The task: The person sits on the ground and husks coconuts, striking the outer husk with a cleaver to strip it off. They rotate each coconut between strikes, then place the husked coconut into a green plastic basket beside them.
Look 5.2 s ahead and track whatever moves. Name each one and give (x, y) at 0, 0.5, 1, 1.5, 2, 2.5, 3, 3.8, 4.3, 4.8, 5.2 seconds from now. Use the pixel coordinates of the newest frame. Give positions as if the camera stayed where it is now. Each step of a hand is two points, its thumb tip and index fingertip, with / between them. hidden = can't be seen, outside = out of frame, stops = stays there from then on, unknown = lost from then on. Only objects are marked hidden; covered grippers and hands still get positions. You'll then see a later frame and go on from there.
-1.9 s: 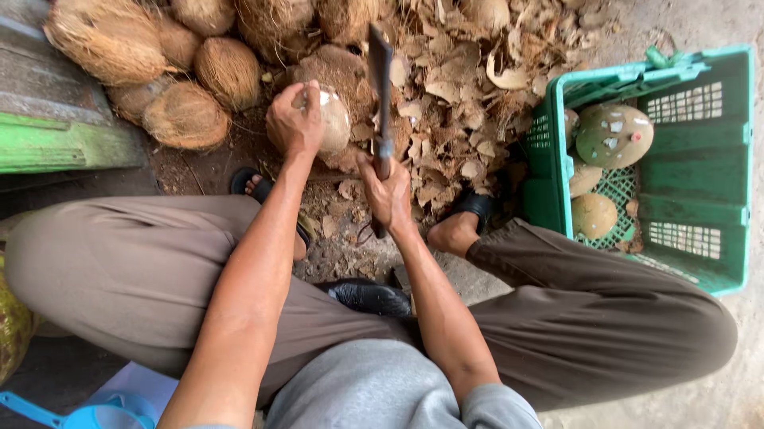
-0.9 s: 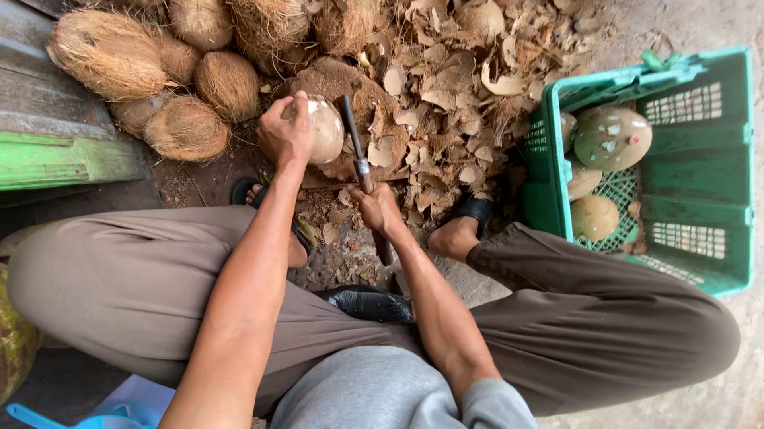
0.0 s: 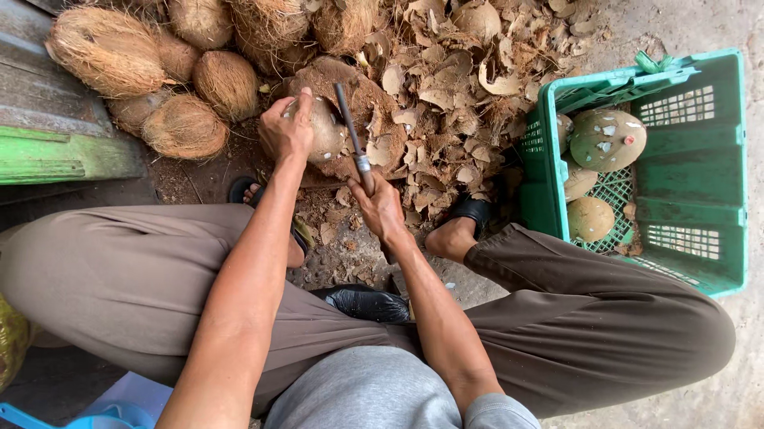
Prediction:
cleaver with wooden handle: (362, 163) (360, 164) (367, 168) (358, 170) (365, 168) (380, 152) (372, 155) (363, 163) (372, 165) (369, 165) (358, 173)
left hand: (305, 93)/(302, 106) (306, 97)/(304, 105) (314, 100)/(305, 105) (291, 94)/(296, 107) (309, 103)/(295, 101) (300, 98)/(296, 106) (311, 105)/(289, 104) (318, 115)/(296, 89) (318, 121)/(299, 95) (316, 123)/(295, 99) (299, 120)/(282, 106)
right hand: (352, 181)/(361, 194) (353, 180)/(362, 197) (354, 182)/(361, 195) (345, 187)/(361, 204) (353, 182)/(352, 184) (363, 176)/(368, 191) (355, 174)/(366, 193) (351, 190)/(354, 199) (355, 185)/(358, 198) (355, 187)/(362, 201) (342, 198)/(345, 205)

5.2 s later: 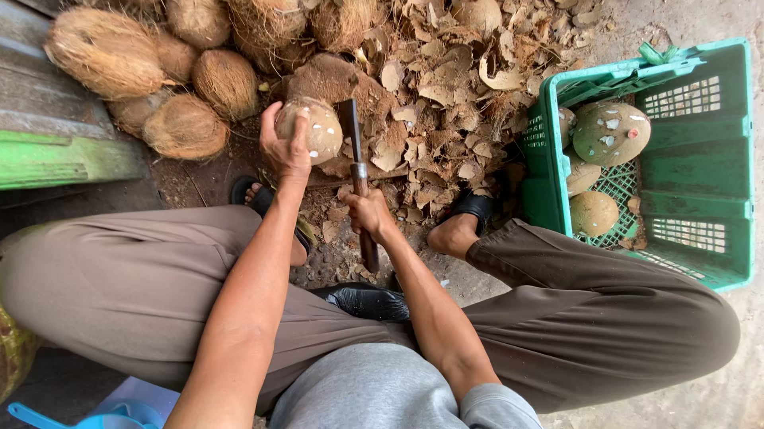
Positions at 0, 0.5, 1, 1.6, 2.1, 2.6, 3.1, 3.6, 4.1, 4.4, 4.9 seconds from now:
cleaver with wooden handle: (359, 170) (411, 142) (374, 150) (375, 157) (361, 162) (359, 161) (352, 159) (360, 159) (357, 164) (385, 150) (376, 150)
left hand: (299, 118)/(282, 105) (311, 113)/(285, 88) (311, 95)/(305, 94) (311, 101)/(304, 101) (305, 99)/(297, 98) (300, 97)/(296, 100) (306, 99)/(290, 98) (318, 106)/(284, 85) (305, 106)/(295, 104) (308, 109)/(294, 103) (305, 104)/(289, 106)
right hand: (343, 196)/(346, 203) (394, 161)/(402, 172) (360, 170)/(368, 186) (356, 164)/(367, 186) (344, 184)/(354, 198) (346, 184)/(350, 196) (338, 187)/(344, 200) (346, 183)/(358, 197) (352, 186)/(354, 199) (365, 170)/(369, 188) (363, 172)/(369, 188)

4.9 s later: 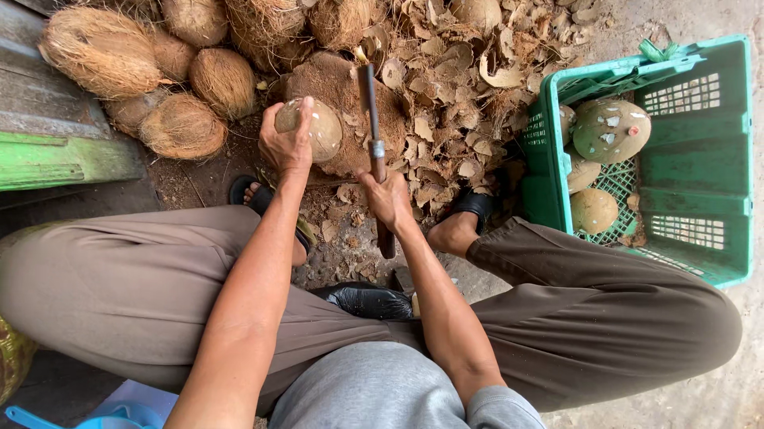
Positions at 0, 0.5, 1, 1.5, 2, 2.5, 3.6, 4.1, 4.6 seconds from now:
cleaver with wooden handle: (376, 149) (361, 161) (359, 166) (359, 170) (370, 161) stops
left hand: (304, 103)/(288, 105) (312, 109)/(285, 117) (309, 111)/(281, 115) (317, 111)/(280, 113) (311, 112)/(285, 106) (327, 101)/(310, 97) (324, 106)/(307, 101) (323, 107)/(297, 90) (309, 96)/(299, 92)
right hand: (363, 171)/(369, 187) (347, 184)/(356, 199) (347, 191)/(350, 200) (341, 193)/(352, 208) (350, 188)/(360, 197) (353, 181)/(361, 200) (355, 188)/(361, 201) (354, 190)/(362, 203) (352, 183)/(359, 195)

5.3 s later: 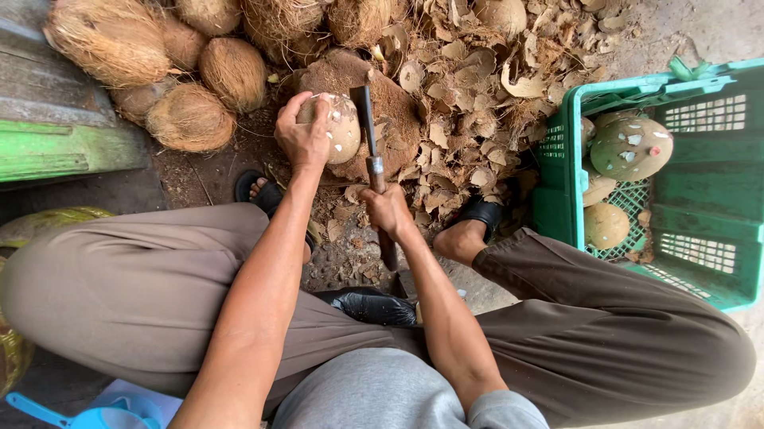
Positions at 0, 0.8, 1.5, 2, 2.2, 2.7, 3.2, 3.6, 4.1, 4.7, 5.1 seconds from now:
cleaver with wooden handle: (375, 164) (366, 164) (422, 136) (375, 157) (380, 156) (375, 160) (381, 164) (399, 147) (387, 147) (380, 164) (386, 159)
pale coconut with white spots: (328, 127) (314, 120) (323, 121) (323, 121) (325, 123) (319, 127) stops
left hand: (322, 97)/(311, 94) (319, 103)/(293, 84) (334, 112)/(310, 84) (325, 91)/(304, 90) (325, 89)/(308, 86) (324, 98)/(308, 95) (321, 104)/(313, 91) (326, 107)/(309, 93) (319, 98)/(310, 98) (317, 100)/(302, 98) (314, 107)/(305, 103)
right hand: (359, 190)/(359, 201) (361, 191)/(362, 199) (404, 155)/(411, 165) (363, 173)/(377, 185) (367, 173)/(378, 187) (363, 182)/(375, 197) (366, 188)/(383, 198) (380, 167)/(387, 181) (367, 169)/(375, 189) (358, 176)/(360, 185) (362, 172)/(365, 189)

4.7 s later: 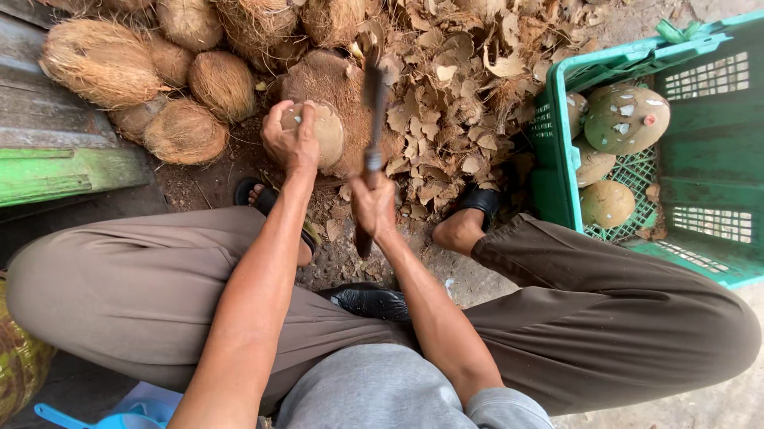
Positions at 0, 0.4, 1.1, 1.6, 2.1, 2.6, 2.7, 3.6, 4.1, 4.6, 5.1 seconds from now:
cleaver with wooden handle: (374, 160) (378, 154) (376, 150) (380, 158) (377, 164) (379, 158) (376, 156) (389, 149) (381, 156) (392, 147) (382, 158)
pale coconut with white spots: (312, 135) (311, 133) (318, 133) (328, 133) (329, 134) (326, 138) (328, 131) (323, 125) (329, 128) (320, 124) (334, 126)
left hand: (307, 103)/(293, 102) (305, 110)/(296, 107) (313, 96)/(311, 97) (313, 98)/(318, 108) (318, 101)/(319, 111) (319, 98)/(309, 101) (319, 92)/(313, 107) (338, 115)/(320, 89) (330, 99)/(325, 95) (332, 134)/(305, 84) (334, 88)/(332, 93)
right hand: (352, 173)/(355, 183) (356, 170)/(361, 186) (363, 169)/(383, 187) (373, 174)/(376, 188) (368, 172)/(375, 190) (370, 178)/(381, 192) (372, 177)/(372, 187) (375, 168)/(387, 186) (370, 174)/(376, 189) (374, 163)/(383, 180) (371, 174)/(386, 193)

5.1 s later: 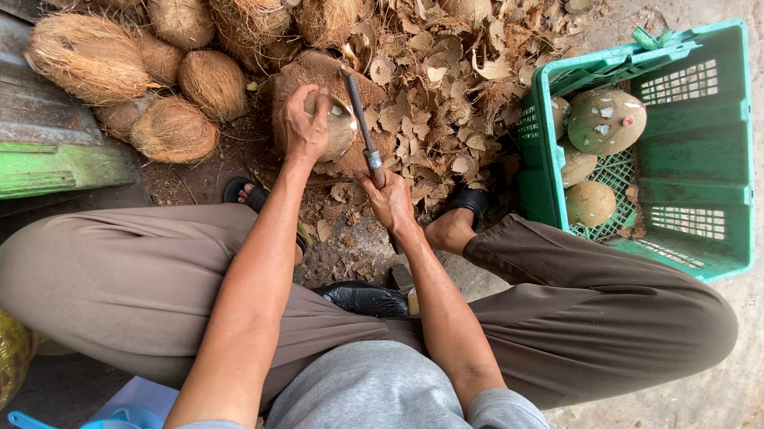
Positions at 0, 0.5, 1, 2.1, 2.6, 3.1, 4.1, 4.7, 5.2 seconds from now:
cleaver with wooden handle: (372, 158) (381, 160) (380, 149) (369, 154) (376, 146) (363, 159) (373, 152) (352, 137) (326, 121)
pale coconut with white spots: (325, 126) (325, 126) (308, 125) (316, 128) (311, 127) (311, 126) (302, 128) (279, 115) (384, 119)
left hand: (326, 88)/(323, 94) (322, 90)/(324, 95) (331, 124)/(304, 84) (316, 104)/(303, 90) (325, 110)/(287, 88) (304, 92)/(300, 93) (299, 102)/(279, 88) (263, 107)/(256, 85) (385, 122)/(372, 71)
right hand: (361, 174)/(377, 193) (375, 177)/(377, 188) (369, 170)/(376, 184) (355, 172)/(365, 189) (362, 165)/(379, 182) (352, 173)/(366, 191) (363, 173)/(372, 189) (353, 167)/(366, 164) (378, 145)/(396, 107)

